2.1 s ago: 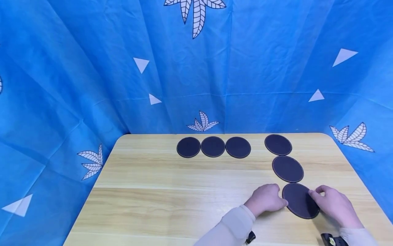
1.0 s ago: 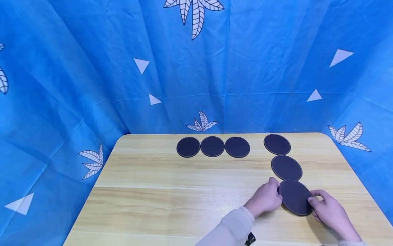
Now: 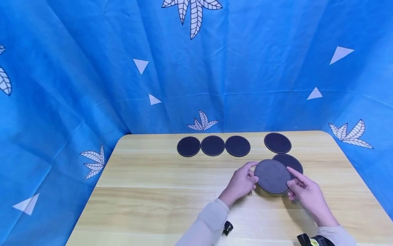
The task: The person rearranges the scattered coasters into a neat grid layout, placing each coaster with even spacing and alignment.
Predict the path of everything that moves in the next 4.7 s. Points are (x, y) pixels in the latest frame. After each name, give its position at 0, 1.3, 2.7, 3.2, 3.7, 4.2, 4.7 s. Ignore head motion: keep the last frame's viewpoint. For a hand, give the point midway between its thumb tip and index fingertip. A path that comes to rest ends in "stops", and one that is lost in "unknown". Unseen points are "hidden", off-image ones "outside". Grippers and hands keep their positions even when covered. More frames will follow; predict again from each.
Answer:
round black coaster: (273, 176) (235, 174) (192, 172) (189, 171) stops
left hand: (256, 171) (221, 168) (179, 169) stops
right hand: (286, 175) (247, 171) (200, 169) (196, 169) stops

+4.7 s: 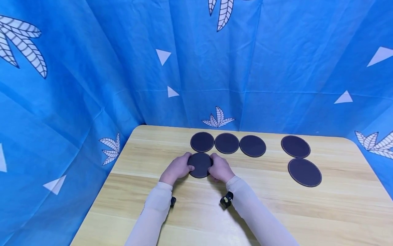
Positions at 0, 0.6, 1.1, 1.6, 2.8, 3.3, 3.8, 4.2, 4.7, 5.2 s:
round black coaster: (305, 172) (305, 172) (305, 172) (305, 172) (306, 173) (306, 173) (304, 171) (298, 169) (288, 166) (282, 165)
left hand: (191, 161) (191, 161) (191, 161) (190, 160) (278, 172) (292, 176) (288, 171) (280, 164) (271, 162) (265, 161)
right hand: (208, 164) (208, 163) (208, 162) (207, 162) (304, 165) (315, 173) (316, 174) (311, 172) (304, 169) (295, 169)

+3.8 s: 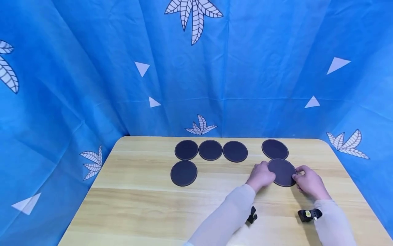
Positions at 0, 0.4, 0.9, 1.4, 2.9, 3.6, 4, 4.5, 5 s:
round black coaster: (282, 172) (277, 171) (267, 168) (261, 168) (229, 164) (218, 169) (216, 171) (213, 171) (211, 173)
left hand: (268, 173) (260, 168) (252, 166) (246, 165) (214, 161) (203, 167) (202, 168) (200, 168) (199, 169)
right hand: (293, 174) (289, 173) (282, 171) (274, 171) (240, 163) (228, 169) (226, 170) (223, 171) (221, 173)

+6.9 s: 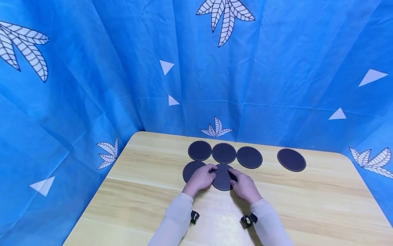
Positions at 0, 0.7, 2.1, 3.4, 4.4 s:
left hand: (214, 171) (226, 170) unknown
right hand: (228, 175) (231, 176) (301, 161) (308, 165) (307, 168)

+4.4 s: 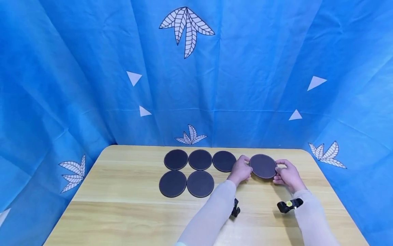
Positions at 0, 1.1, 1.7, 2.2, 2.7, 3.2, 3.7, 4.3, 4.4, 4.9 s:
round black coaster: (263, 166) (252, 171) (246, 175) (238, 182) (232, 185) stops
left hand: (250, 165) (239, 166) (232, 170) (223, 178) (219, 179) (219, 184) (219, 183) stops
right hand: (274, 166) (263, 173) (254, 177) (246, 182) (239, 184) stops

